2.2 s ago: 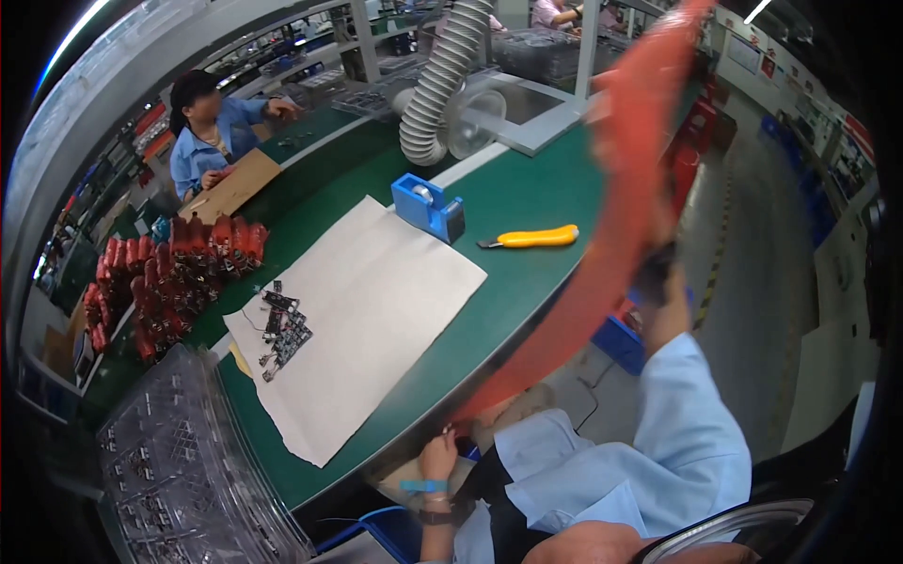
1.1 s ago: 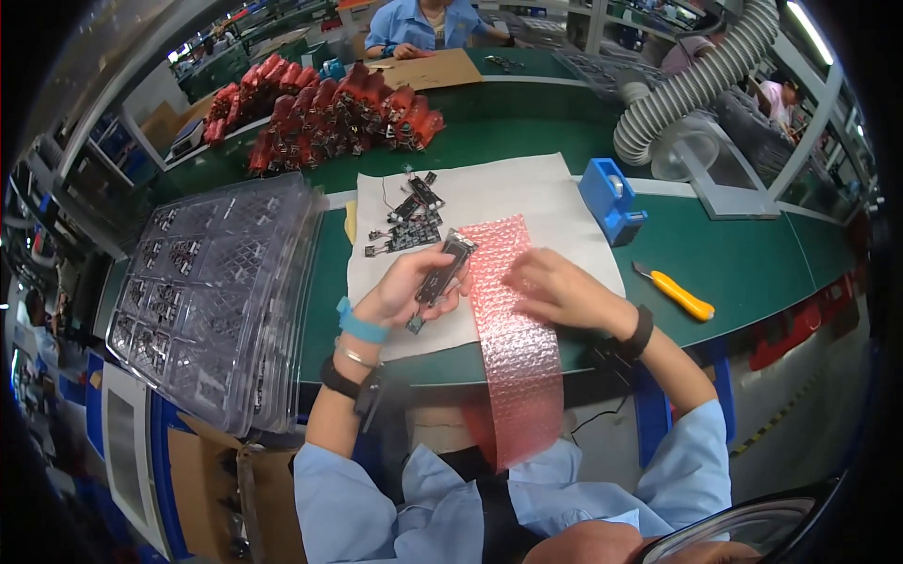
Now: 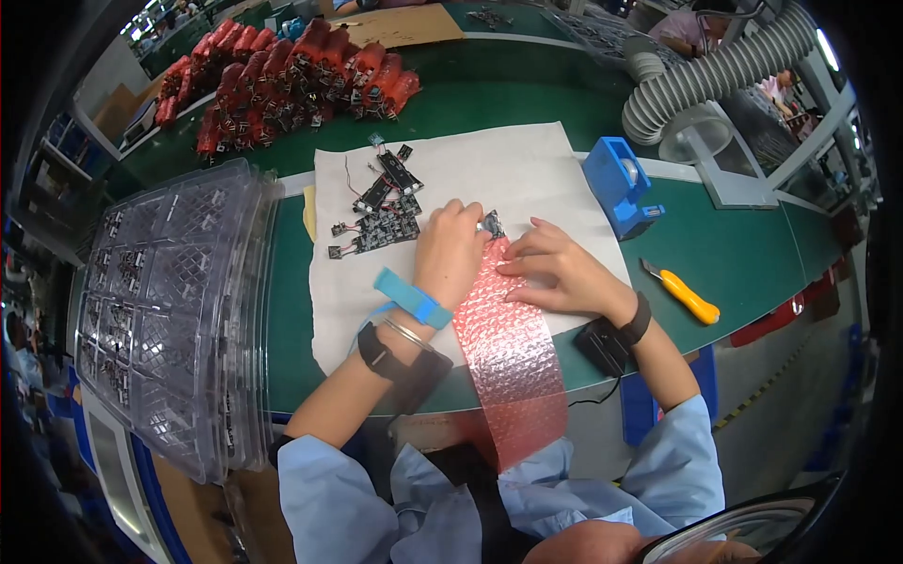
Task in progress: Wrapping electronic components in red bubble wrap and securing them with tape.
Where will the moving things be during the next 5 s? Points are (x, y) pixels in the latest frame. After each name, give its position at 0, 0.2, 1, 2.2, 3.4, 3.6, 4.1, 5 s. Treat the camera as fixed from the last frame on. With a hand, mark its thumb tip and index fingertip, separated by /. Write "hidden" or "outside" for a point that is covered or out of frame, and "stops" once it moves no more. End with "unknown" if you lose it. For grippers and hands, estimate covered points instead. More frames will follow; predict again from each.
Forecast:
red bubble wrap strip: (511, 352) (509, 351) (503, 348) (508, 350) (529, 347) (543, 336) (468, 346) (487, 344)
black circuit board with wires: (487, 226) (484, 223) (472, 230) (475, 232) (490, 250) (492, 252) (466, 246) hidden
left hand: (485, 232)/(479, 220) (476, 231)/(471, 212) (453, 235)/(459, 223) (452, 240)/(441, 232) (472, 260)/(468, 251) (485, 292)/(471, 261) (441, 259)/(427, 206) (504, 317)/(468, 252)
right hand: (517, 299)/(507, 272) (515, 293)/(506, 268) (505, 234)/(500, 226) (501, 234)/(491, 219) (513, 256)/(518, 242) (516, 258)/(521, 247) (511, 252)/(510, 242) (479, 216)/(472, 201)

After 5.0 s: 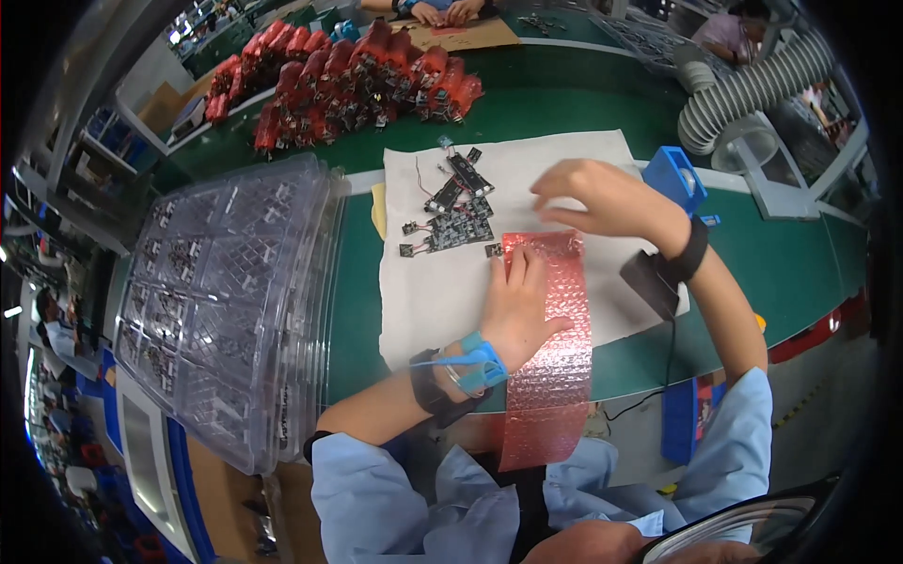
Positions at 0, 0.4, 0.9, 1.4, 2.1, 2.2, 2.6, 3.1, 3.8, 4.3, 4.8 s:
red bubble wrap strip: (550, 347) (565, 361) (571, 351) (564, 350) (561, 351) (561, 350) (558, 351) (551, 356) (556, 349) stops
black circuit board with wires: (460, 237) (436, 244) (545, 182) (537, 243) (539, 243) (535, 244) (538, 240) (542, 242) stops
left hand: (567, 321)/(536, 256) (584, 325)/(562, 270) (578, 314)/(552, 259) (552, 305)/(544, 254) (550, 308)/(543, 257) (549, 307)/(543, 258) (549, 307)/(542, 255) (529, 265)/(536, 241) (536, 257)/(538, 236) (536, 255)/(540, 234) (533, 248)/(531, 226)
right hand: (550, 221)/(543, 206) (456, 246)/(449, 232) (605, 155)/(606, 165) (580, 226)/(574, 235) (580, 227)/(572, 240) (575, 231)/(566, 242) (575, 231)/(567, 239) (567, 235)/(567, 244) (584, 274)/(588, 261) (576, 252)/(572, 235) (571, 251)/(565, 227)

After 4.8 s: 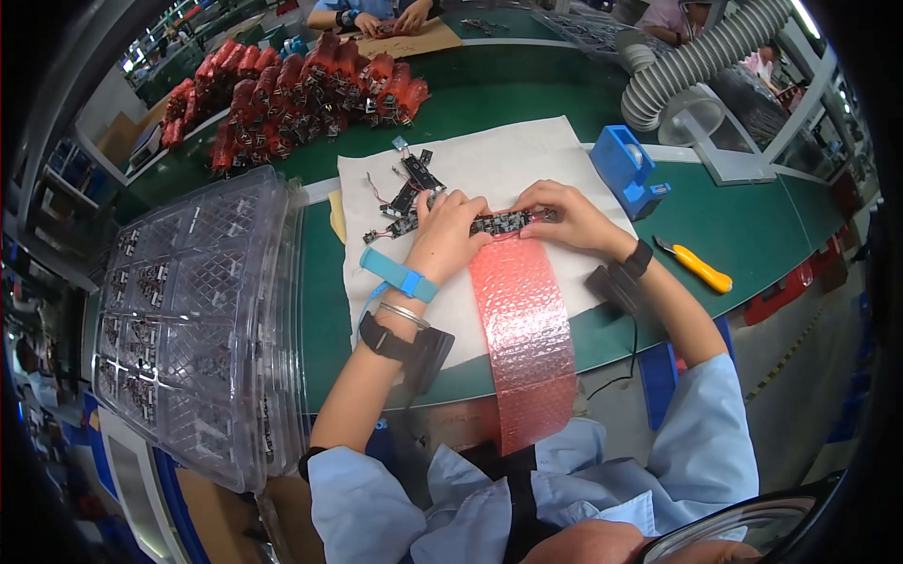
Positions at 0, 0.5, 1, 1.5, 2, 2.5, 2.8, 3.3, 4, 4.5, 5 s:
red bubble wrap strip: (526, 330) (519, 326) (510, 341) (518, 331) (518, 329) (526, 325) (530, 324) (532, 329) (526, 330) (524, 331) (507, 340)
black circuit board with wires: (501, 223) (498, 222) (511, 254) hidden hidden hidden hidden hidden hidden hidden hidden
black circuit board with wires: (422, 173) (422, 173) (422, 173) (422, 173) (422, 173) (434, 188) (496, 163) (501, 240) (502, 236) (500, 248) (510, 270)
left hand: (488, 236)/(484, 216) (481, 223)/(474, 217) (495, 273)/(490, 249) (492, 261)/(481, 238) (488, 264)/(476, 240) (495, 263)/(483, 239) (496, 264)/(481, 233) (502, 271)/(477, 232) (488, 248)/(480, 234) (488, 257)/(477, 248) (497, 288)/(494, 264)
right hand: (526, 235)/(517, 213) (521, 230)/(511, 205) (536, 261)/(529, 237) (531, 252)/(521, 229) (463, 171)/(438, 165) (445, 187)/(426, 179) (501, 179)/(492, 153) (510, 253)/(495, 230) (533, 236)/(517, 218) (531, 244)/(516, 226) (539, 287)/(534, 262)

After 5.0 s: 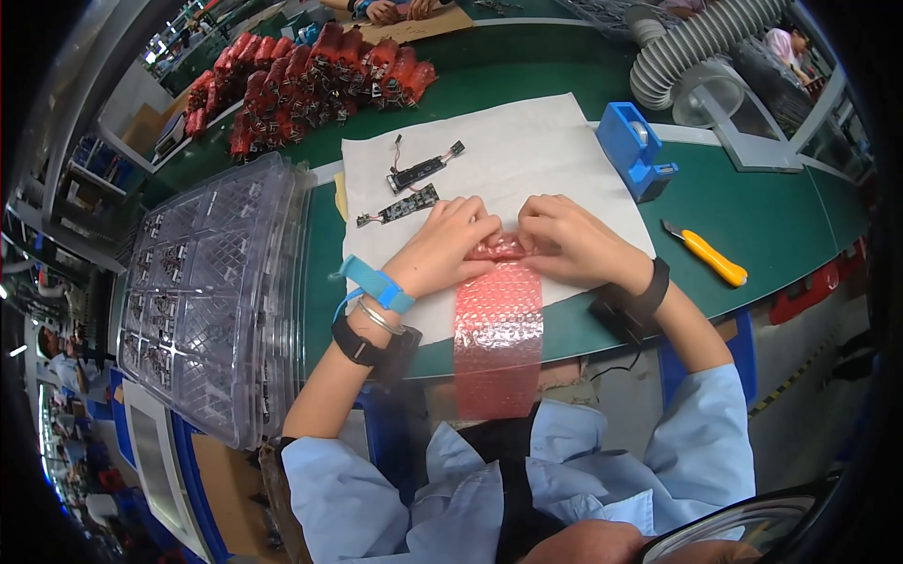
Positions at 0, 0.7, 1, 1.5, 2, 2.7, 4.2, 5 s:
red bubble wrap strip: (499, 320) (525, 294) (525, 297) (521, 297) (515, 292) (518, 302) (506, 303) (492, 295)
black circuit board with wires: (408, 204) (408, 204) (408, 204) (410, 208) (475, 195) (493, 215) (507, 242) hidden
left hand: (492, 268)/(488, 243) (493, 242)/(482, 208) (489, 243)/(479, 209) (405, 228)/(393, 210) (466, 215)/(457, 190) (492, 223)/(484, 192) (485, 246)/(487, 232) (465, 241)/(473, 211)
right hand: (535, 269)/(530, 242) (531, 240)/(506, 199) (518, 229)/(508, 214) (518, 230)/(508, 210) (516, 235)/(508, 200) (513, 228)/(505, 200) (530, 246)/(523, 218) (523, 373)/(502, 325)

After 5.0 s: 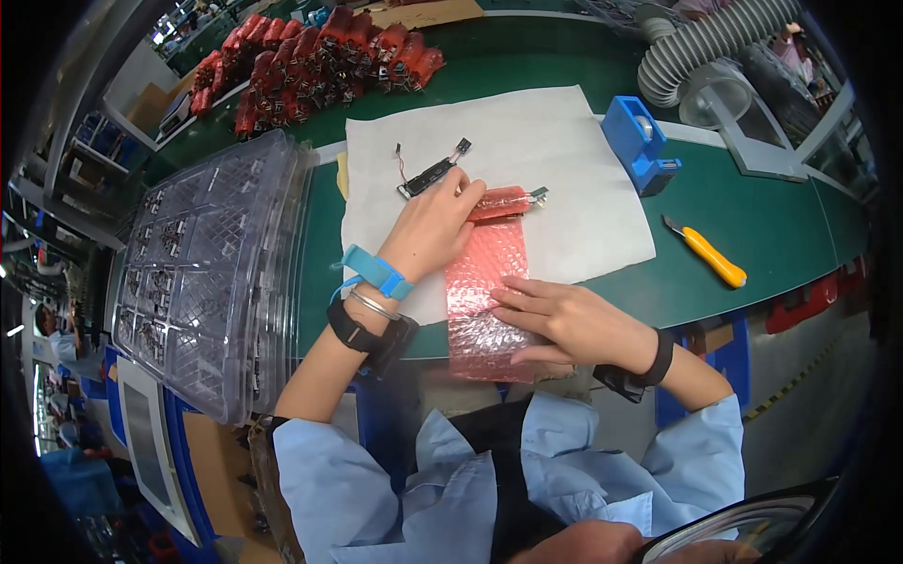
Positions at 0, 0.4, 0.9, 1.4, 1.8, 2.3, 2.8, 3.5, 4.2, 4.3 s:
red bubble wrap strip: (488, 279) (490, 289) (495, 286) (505, 284) (497, 281) (497, 283) (496, 285) (498, 289) stops
black circuit board with wires: (426, 176) (426, 176) (426, 176) (426, 176) (426, 176) (430, 164) (488, 200) (487, 198) (497, 197) (498, 196)
left hand: (464, 224)/(473, 194) (466, 235)/(464, 211) (490, 234)/(470, 206) (491, 236)/(469, 204) (435, 179)/(448, 149) (402, 188)/(401, 174) (451, 220)/(441, 196) (456, 222)/(443, 199) (462, 220)/(465, 198) (462, 219)/(466, 199)
right hand: (516, 359)/(497, 309) (524, 356)/(507, 307) (531, 352)/(513, 310) (504, 256)/(490, 231) (508, 245)/(485, 222) (510, 244)/(488, 221) (512, 218)/(508, 170) (504, 225)/(496, 204) (508, 220)/(499, 191) (509, 220)/(500, 190)

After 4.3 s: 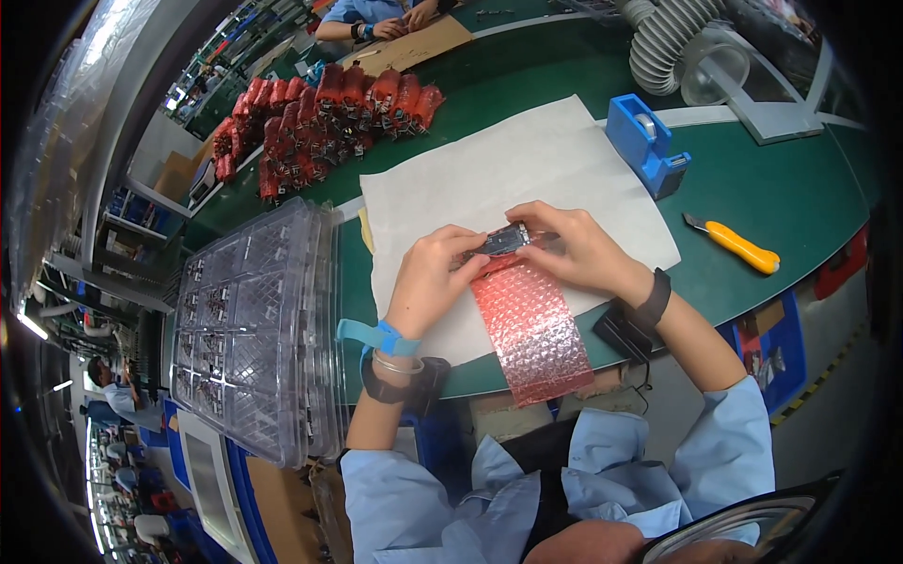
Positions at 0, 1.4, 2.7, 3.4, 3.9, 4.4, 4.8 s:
left hand: (484, 258)/(484, 237) (476, 261)/(463, 256) (487, 252)/(484, 238) (466, 252)/(471, 236) (494, 256)/(495, 233) (487, 266)/(484, 254) (487, 265)/(482, 253)
right hand: (528, 252)/(514, 223) (533, 245)/(521, 233) (523, 214)/(526, 210) (537, 232)/(507, 230) (542, 233)/(507, 238) stops

